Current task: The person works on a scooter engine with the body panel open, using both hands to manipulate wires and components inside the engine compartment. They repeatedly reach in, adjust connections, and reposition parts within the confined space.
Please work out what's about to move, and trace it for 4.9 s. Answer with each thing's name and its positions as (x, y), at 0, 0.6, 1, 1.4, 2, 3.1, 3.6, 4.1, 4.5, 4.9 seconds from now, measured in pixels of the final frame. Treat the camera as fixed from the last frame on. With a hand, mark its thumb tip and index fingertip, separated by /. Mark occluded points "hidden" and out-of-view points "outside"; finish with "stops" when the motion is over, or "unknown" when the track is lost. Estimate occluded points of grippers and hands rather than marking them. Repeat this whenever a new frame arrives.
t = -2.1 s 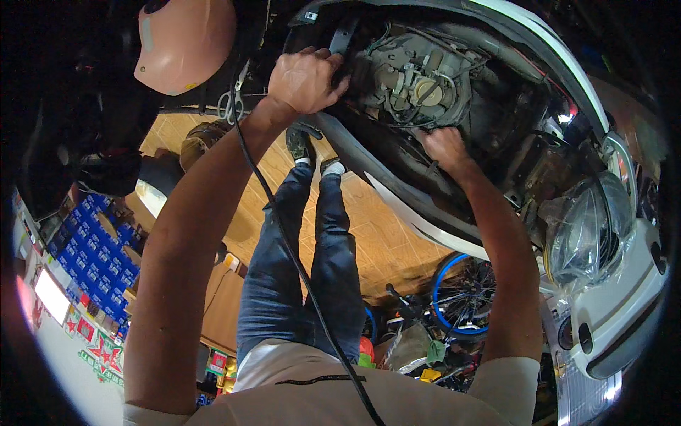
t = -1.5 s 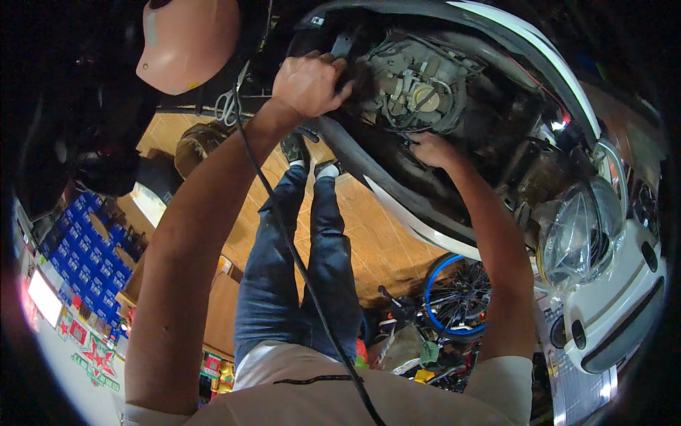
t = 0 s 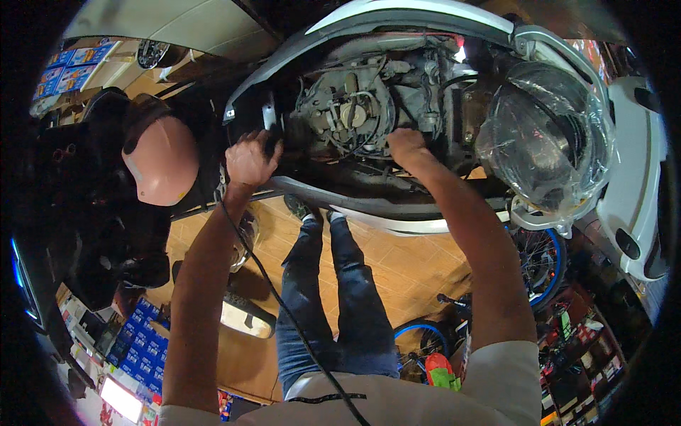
black rubber fuel hose: (410, 152) (413, 156) (426, 147) stops
left hand: (278, 142)/(266, 136) (280, 141)/(268, 137) (341, 139)/(332, 126) (439, 131)/(419, 113) (434, 126)/(422, 111) (436, 135)/(435, 121) (440, 130)/(436, 120) (439, 128)/(436, 121) (438, 124)/(434, 123) (438, 138)/(432, 125)
right hand: (394, 148)/(392, 147) (395, 150)/(394, 149) (461, 208)/(472, 196) (456, 211)/(471, 194) (457, 207)/(472, 188) (457, 217)/(462, 204) (460, 215)/(463, 205) (459, 217)/(464, 205) (460, 214)/(468, 202) (460, 206)/(472, 193)

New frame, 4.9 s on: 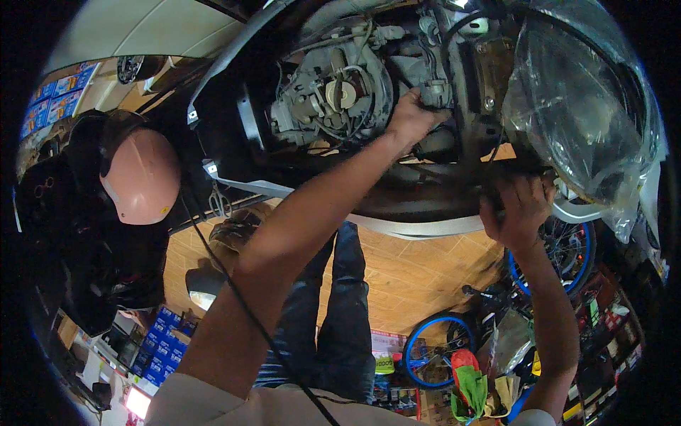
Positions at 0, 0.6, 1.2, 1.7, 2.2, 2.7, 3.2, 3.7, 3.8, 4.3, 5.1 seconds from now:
left hand: (449, 112)/(441, 98) (440, 111)/(435, 92) (446, 92)/(441, 92) (445, 99)/(435, 87) (441, 98)/(439, 83) (447, 95)/(447, 82) (434, 81)/(435, 70) (414, 75)/(414, 66) (410, 87)/(415, 89) (421, 119)/(424, 112) (419, 129)/(422, 120)
right hand: (485, 197)/(498, 178) (487, 194)/(499, 173) (488, 193)/(499, 171) (487, 201)/(496, 182) (494, 208)/(508, 199) (504, 205)/(514, 192) (504, 204)/(524, 188) (510, 202)/(531, 183) (507, 199)/(528, 182) (497, 199)/(520, 185) (496, 198)/(521, 185)

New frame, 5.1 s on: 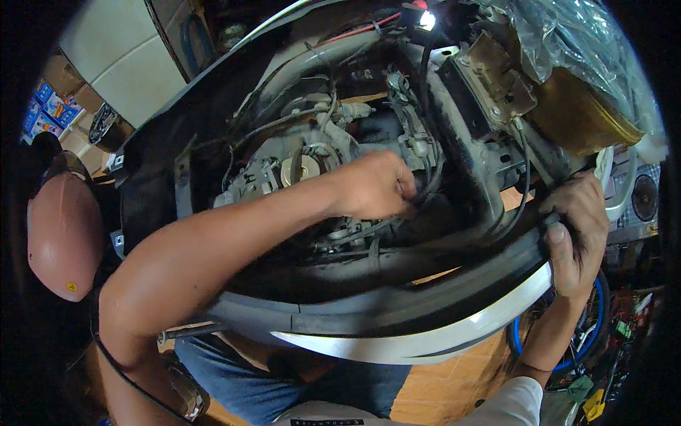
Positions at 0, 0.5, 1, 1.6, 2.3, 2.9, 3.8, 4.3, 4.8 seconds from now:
left hand: (405, 211)/(405, 203) (407, 194)/(408, 191) (411, 162)/(387, 158) (415, 98)/(389, 80) (409, 88)/(392, 89) (406, 105)/(417, 92) (404, 107)/(403, 98) (413, 99)/(416, 86) (410, 95)/(409, 88)
right hand: (545, 233)/(558, 208) (558, 222)/(564, 205) (564, 214)/(566, 199) (547, 224)/(559, 211) (549, 220)/(559, 207) (550, 220)/(561, 208) (543, 229)/(554, 211) (567, 210)/(565, 192) (574, 205)/(564, 180)

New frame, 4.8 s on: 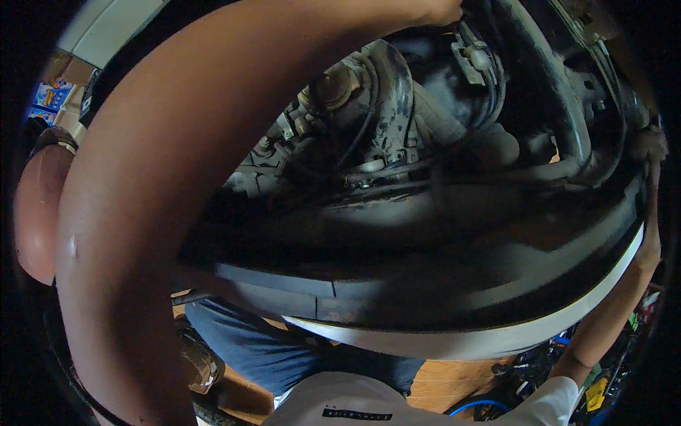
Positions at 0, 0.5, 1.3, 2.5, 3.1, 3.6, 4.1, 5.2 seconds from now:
left hand: (458, 8)/(454, 3) (458, 5)/outside (458, 7)/outside (451, 24)/(437, 26) (468, 22)/(444, 28) (446, 14)/(432, 14) (457, 19)/(455, 2) (452, 17)/(455, 9)
right hand: (653, 166)/(639, 135) (651, 174)/(644, 145) (644, 176)/(641, 161) (632, 177)/(637, 167) (636, 174)/(636, 161) (644, 177)/(645, 144) (649, 172)/(643, 160) (643, 175)/(642, 163)

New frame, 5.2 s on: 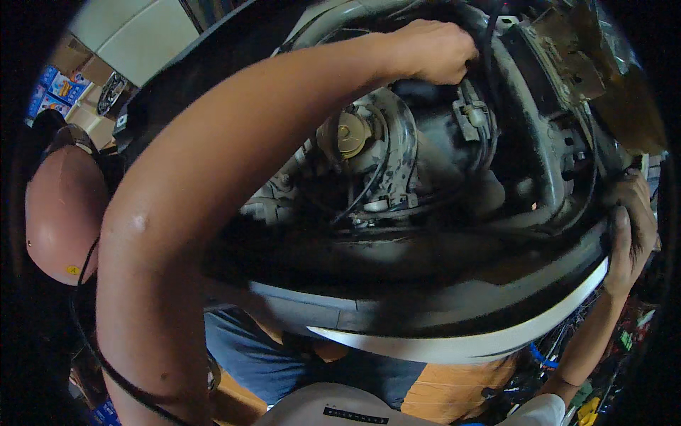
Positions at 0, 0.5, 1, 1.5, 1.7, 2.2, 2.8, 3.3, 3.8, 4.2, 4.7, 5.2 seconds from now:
black rubber fuel hose: (473, 183) (473, 183) (473, 182) (479, 174) (477, 175) (467, 177) (474, 170) (479, 167) (479, 168) (480, 175) (472, 181) (477, 175)
left hand: (455, 68)/(459, 58) (450, 142)/(446, 147) (473, 176)/(460, 182) (474, 172)/(453, 169) (470, 173)/(449, 174) (450, 181)/(450, 184) (416, 190)/(415, 189) (404, 194)/(406, 197) (405, 185)/(413, 182) (406, 192)/(408, 185) (404, 216)/(406, 196) (399, 180)/(406, 185)
right hand: (616, 212)/(619, 200) (605, 213)/(610, 204) (604, 212)/(610, 203) (604, 213)/(611, 203) (603, 211)/(611, 202) (610, 211)/(614, 204) (619, 222)/(615, 206) (619, 236)/(615, 207) (619, 231)/(613, 208) (616, 231)/(613, 206) (613, 223)/(610, 205) (617, 225)/(614, 202)

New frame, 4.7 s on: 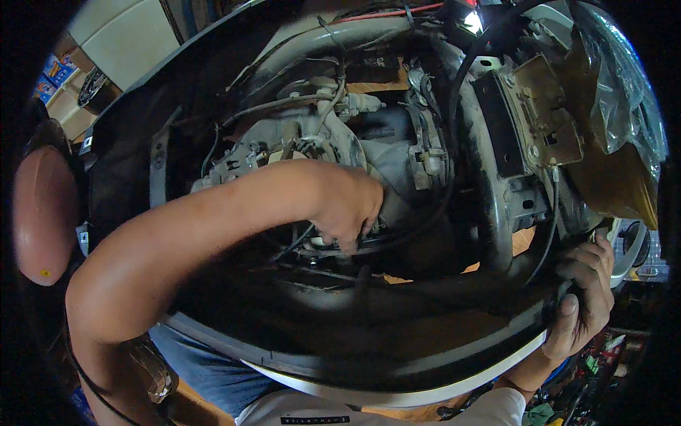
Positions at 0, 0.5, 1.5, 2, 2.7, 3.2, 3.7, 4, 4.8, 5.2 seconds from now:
black rubber fuel hose: (421, 227) (427, 222) (406, 237) (406, 237) (406, 237) (423, 220) (431, 217) stops
left hand: (348, 255)/(354, 232) (348, 218)/(355, 222) (278, 237)/(278, 231) (286, 254)/(305, 238) (282, 245)/(303, 235) (280, 255)/(303, 239) (287, 259)/(296, 245) (283, 251)/(295, 242) (282, 249)/(303, 243) (281, 248)/(298, 238)
right hand: (561, 295)/(567, 268) (567, 294)/(572, 263) (572, 270)/(572, 261) (577, 279)/(572, 262) (598, 276)/(595, 246) (348, 246)/(360, 240) (314, 261)/(328, 256) (319, 258)/(331, 259) (318, 259)/(328, 254) (318, 251)/(327, 247)

